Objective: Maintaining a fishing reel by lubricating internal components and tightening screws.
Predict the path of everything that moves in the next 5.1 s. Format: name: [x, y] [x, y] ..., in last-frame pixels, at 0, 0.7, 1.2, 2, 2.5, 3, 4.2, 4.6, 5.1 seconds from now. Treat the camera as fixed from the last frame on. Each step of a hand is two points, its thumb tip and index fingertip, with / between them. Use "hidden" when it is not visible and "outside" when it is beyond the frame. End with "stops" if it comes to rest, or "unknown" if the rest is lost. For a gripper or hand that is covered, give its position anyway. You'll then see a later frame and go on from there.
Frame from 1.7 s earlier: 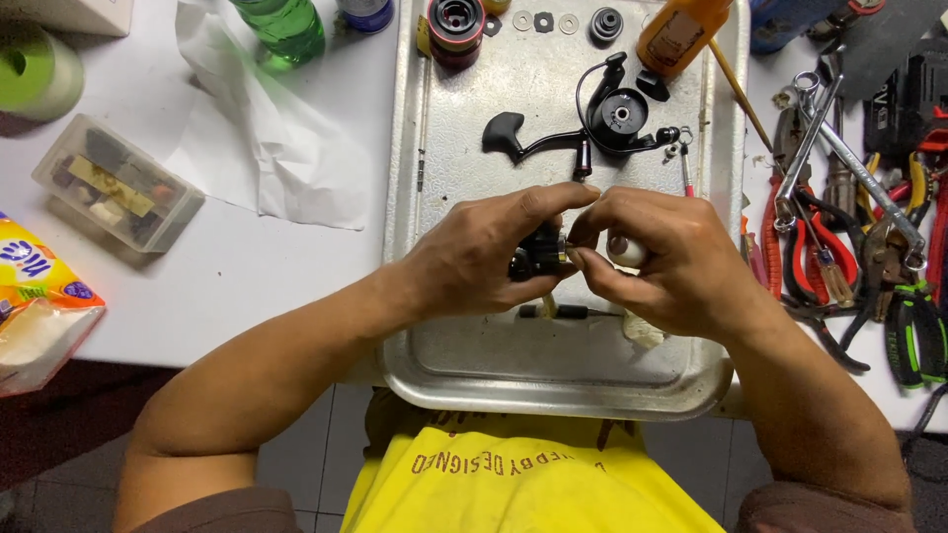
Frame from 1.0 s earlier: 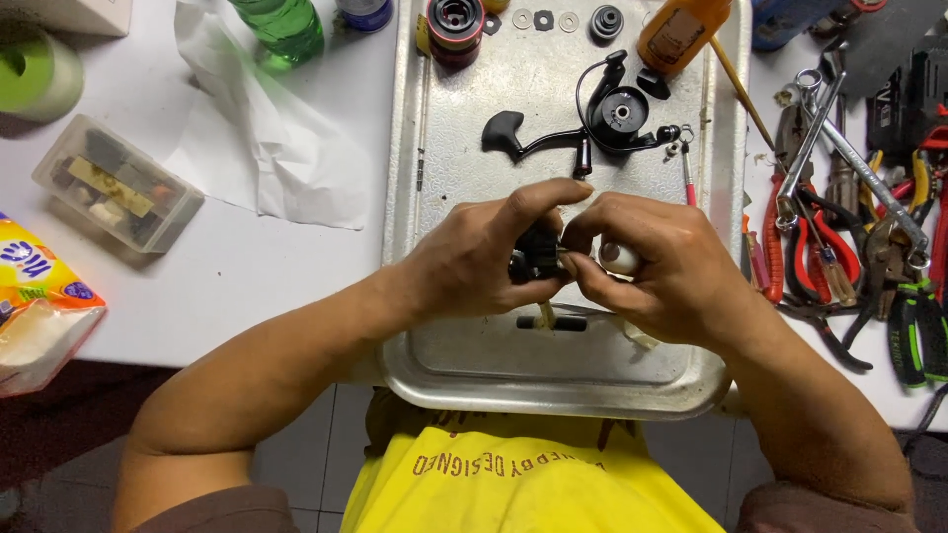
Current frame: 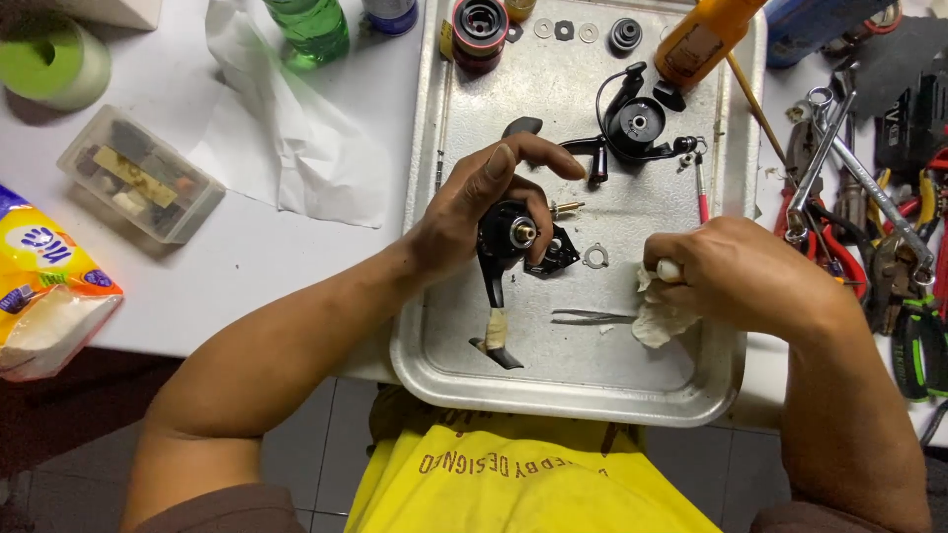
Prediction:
black fishing reel body: [501, 249] [509, 206] [510, 198] [507, 181] [510, 159] [548, 213] [533, 199] stops
yellow and white screwdriver: [668, 269] [632, 254] [620, 256] [665, 222] [642, 224] [685, 154] [626, 255] [640, 237] [620, 252]
silver ring-shaped retainer plate: [595, 256] [595, 256] [591, 247] [591, 234] hidden hidden [588, 253] stops
left hand: [509, 158]/[575, 173] [504, 89]/[583, 142] [496, 80]/[580, 126] [468, 81]/[558, 118] [442, 85]/[537, 92] [519, 198]/[603, 203] [582, 248]/[579, 156] [580, 233]/[574, 144] [582, 235]/[576, 147]
right hand: [668, 298]/[668, 289] [603, 279]/[603, 244] [600, 260]/[607, 242] [618, 221]/[629, 193] [589, 225]/[576, 195] [627, 157]/[609, 139] [610, 269]/[612, 254] [625, 249]/[625, 227] [600, 270]/[601, 244]

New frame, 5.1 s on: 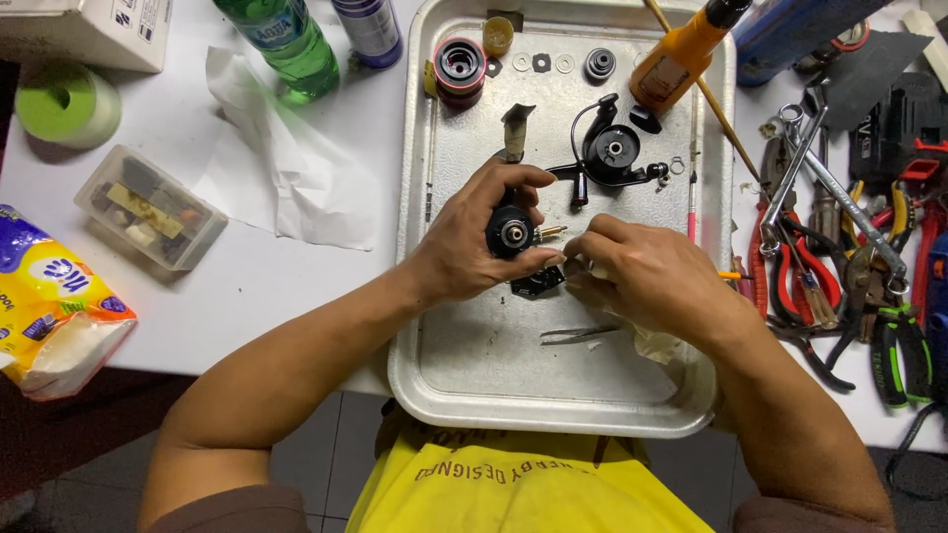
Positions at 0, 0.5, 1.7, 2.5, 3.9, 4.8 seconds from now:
black fishing reel body: [511, 222] [510, 226] [527, 255] [530, 257] [525, 245] [528, 262]
yellow and white screwdriver: [600, 269] [606, 272] [598, 234] [595, 239] [617, 246] [650, 238]
silver ring-shaped retainer plate: [572, 266] hidden [535, 269] [536, 269] [527, 256] [530, 276]
left hand: [556, 259]/[549, 177] [558, 258]/[550, 195] [552, 318]/[556, 255] [532, 284]/[555, 257] [517, 276]/[556, 249] [527, 295]/[565, 261]
right hand: [581, 286]/[581, 262] [588, 286]/[589, 273] [552, 267]/[548, 262] [548, 267]/[551, 261] [618, 262]/[608, 252] [585, 239]/[578, 232]

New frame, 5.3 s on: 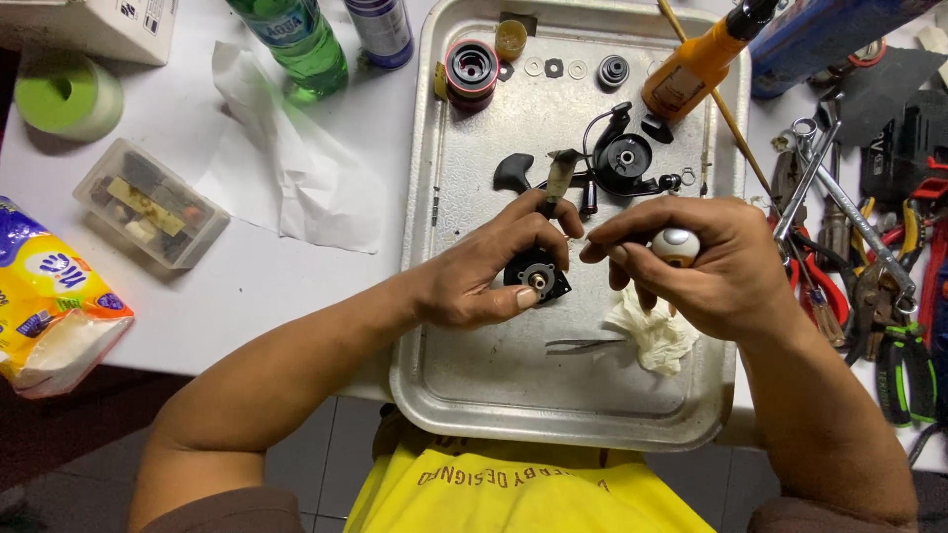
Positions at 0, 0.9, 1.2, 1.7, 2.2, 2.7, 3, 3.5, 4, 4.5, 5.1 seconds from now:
black fishing reel body: [535, 264] [529, 243] [531, 245] [532, 247] [530, 246] [531, 246] [530, 246] [531, 241] [526, 231] [504, 197] [499, 198]
yellow and white screwdriver: [674, 247] [643, 290] [634, 305] [674, 276] [718, 244] [708, 247] [713, 246] [721, 245] [711, 257] [705, 266] [658, 272]
silver ring-shaped retainer plate: [538, 278] [541, 258] [544, 260] [547, 263] [545, 259] [546, 259] [546, 261] [549, 254] [538, 240] [507, 199] [507, 199]
left hand: [531, 297]/[565, 265] [537, 277]/[560, 236] [537, 278]/[564, 237] [539, 282]/[565, 239] [543, 280]/[566, 237] [539, 279]/[567, 240] [541, 279]/[570, 240] [544, 274]/[570, 236] [530, 257]/[564, 223] [498, 207]/[530, 178] [501, 209]/[535, 175]
right hand: [610, 253]/[595, 240] [575, 278]/[581, 268] [568, 284]/[572, 269] [572, 288]/[568, 272] [581, 289]/[568, 273] [570, 290]/[562, 274] [569, 284]/[566, 269] [572, 287]/[567, 271] [585, 255]/[588, 243] [549, 272]/[543, 263] [525, 266]/[527, 262]

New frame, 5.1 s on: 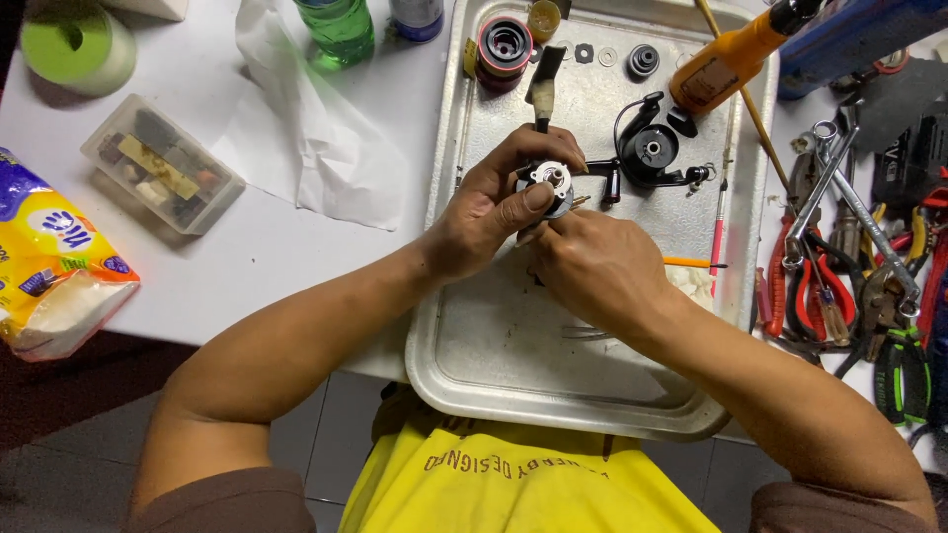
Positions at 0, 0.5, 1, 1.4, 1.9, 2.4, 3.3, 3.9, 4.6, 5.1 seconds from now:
black fishing reel body: [542, 176] [547, 178] [570, 225] [570, 232] [571, 239] [570, 239] [568, 229] [567, 206] [567, 200] [572, 207]
yellow and white screwdriver: [684, 262] [685, 262] [686, 262] [680, 263] [671, 272] [665, 277] [658, 245] [658, 256] [666, 240] [657, 244]
silver ring-shaped retainer plate: [551, 178] [553, 184] [584, 238] [586, 247] [590, 257] [592, 254] [592, 240] [586, 215] [581, 206] [585, 216]
left hand: [545, 187]/[580, 155] [550, 213]/[586, 170] [581, 258]/[605, 214] [583, 271]/[607, 222] [586, 278]/[608, 232] [590, 278]/[610, 226] [592, 263]/[608, 211] [588, 235]/[605, 192] [579, 225]/[603, 192] [581, 234]/[609, 197]
right hand: [550, 250]/[551, 247] [579, 243]/[587, 233] [609, 269]/[622, 269] [606, 269]/[614, 263] [605, 280]/[612, 265] [602, 264]/[617, 260] [603, 246]/[612, 259] [603, 238]/[614, 232] [606, 230]/[616, 228] [598, 234]/[608, 233]

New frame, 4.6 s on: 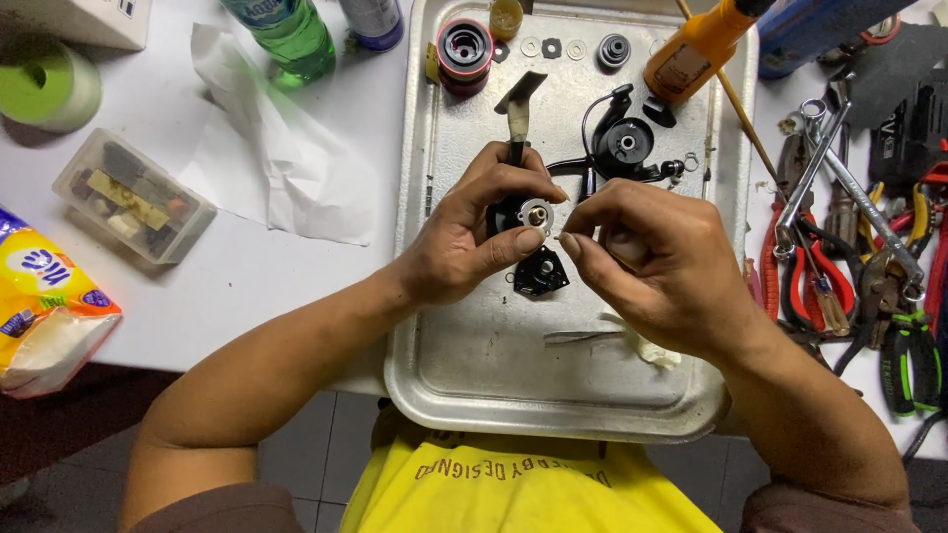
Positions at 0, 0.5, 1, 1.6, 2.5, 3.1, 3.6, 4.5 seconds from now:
yellow and white screwdriver: [627, 246] [618, 250] [621, 249] [617, 249] [624, 239] [747, 201] [729, 194] [726, 195]
silver ring-shaped retainer plate: [535, 216] [539, 226] [547, 230] [547, 223] [544, 216] [538, 205] [551, 224] [551, 228]
left hand: [533, 236]/[558, 200] [534, 246]/[564, 204] [545, 255]/[569, 204] [545, 245]/[565, 202] [537, 238]/[563, 201] [530, 221]/[557, 196] [543, 242]/[571, 217] [543, 245]/[572, 220]
right hand: [564, 238]/[575, 236] [557, 243]/[568, 241] [566, 251]/[573, 248] [562, 245]/[571, 236] [563, 247]/[569, 236] [797, 121]/[788, 107] [846, 142]/[832, 138] [846, 141]/[828, 134]

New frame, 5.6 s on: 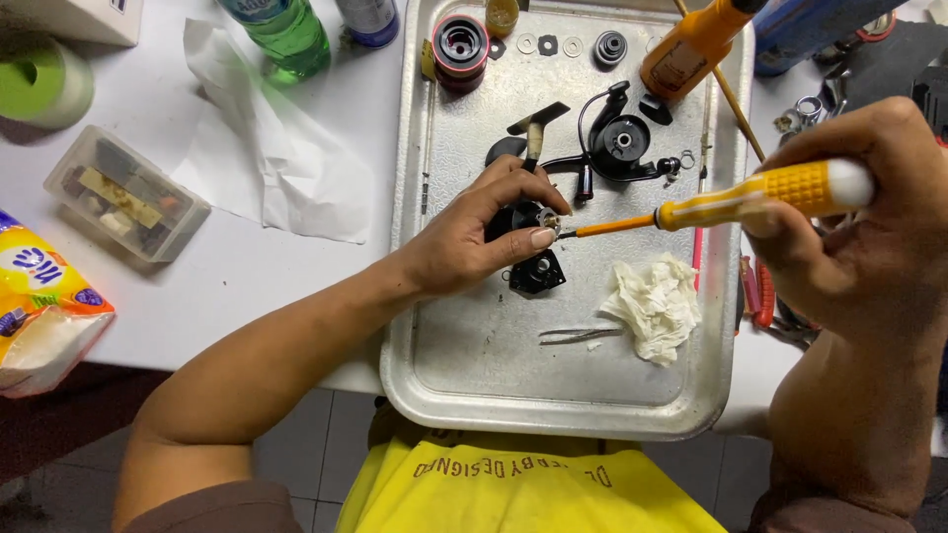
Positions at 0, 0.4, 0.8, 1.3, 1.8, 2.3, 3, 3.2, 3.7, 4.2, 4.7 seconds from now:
left hand: [545, 238]/[564, 211] [546, 237]/[562, 211] [546, 242]/[564, 215] [546, 242]/[564, 215] [546, 237]/[563, 213] [529, 217]/[555, 208] [543, 231]/[566, 217] [547, 237]/[569, 224] [548, 244]/[572, 231] stops
right hand: [764, 211]/[786, 144] [811, 224]/[782, 193] [777, 176]/[771, 156] [773, 190]/[823, 202] [819, 198]/[764, 144] [827, 209]/[805, 181] [824, 188]/[811, 146] [799, 184]/[811, 192] [811, 199]/[811, 131] [832, 194]/[776, 166] [810, 204]/[802, 146]

